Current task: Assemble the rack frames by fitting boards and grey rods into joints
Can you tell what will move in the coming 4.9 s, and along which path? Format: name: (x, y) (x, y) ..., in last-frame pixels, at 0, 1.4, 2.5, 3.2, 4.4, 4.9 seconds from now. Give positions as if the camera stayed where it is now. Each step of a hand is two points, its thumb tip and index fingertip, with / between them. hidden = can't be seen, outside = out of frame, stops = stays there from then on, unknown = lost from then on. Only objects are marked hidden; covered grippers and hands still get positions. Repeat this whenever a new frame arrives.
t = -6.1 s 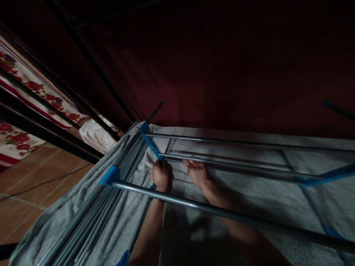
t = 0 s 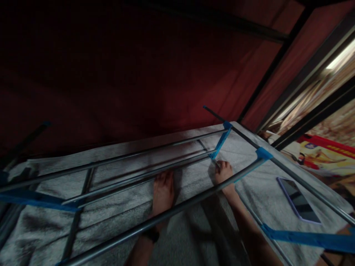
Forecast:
grey rod rack frame with blue joints: (166, 177) (159, 179) (154, 185) stops
grey metal rod: (155, 177) (144, 182) (138, 187) stops
left hand: (169, 182)/(173, 174) (174, 175)/(180, 169) (170, 178)/(176, 171) (170, 178)/(176, 171) (177, 173)/(177, 173) (177, 174)/(177, 173)
right hand: (216, 168)/(214, 164) (210, 163)/(208, 160) (206, 167)/(205, 163) (204, 166)/(206, 162) stops

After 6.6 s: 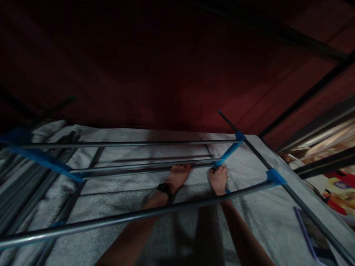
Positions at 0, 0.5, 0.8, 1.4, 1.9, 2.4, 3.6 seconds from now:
grey metal rod: (153, 171) (161, 171) (157, 171) (151, 172) (150, 171) (149, 174) (158, 172)
right hand: (214, 171)/(218, 168) (214, 171)/(218, 168) (214, 170)/(219, 167) (214, 171)/(219, 166) (214, 170)/(219, 166) (213, 171)/(219, 166) (196, 175)/(193, 165)

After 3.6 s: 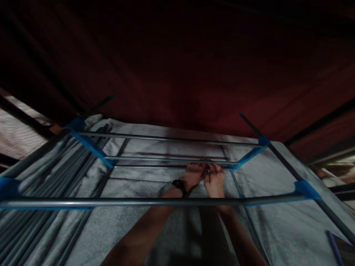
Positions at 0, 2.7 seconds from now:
grey rod rack frame with blue joints: (175, 170) (193, 171)
grey metal rod: (173, 167) (193, 168)
left hand: (204, 172)/(206, 168) (127, 169)/(125, 170)
right hand: (210, 175)/(208, 165) (158, 171)/(158, 169)

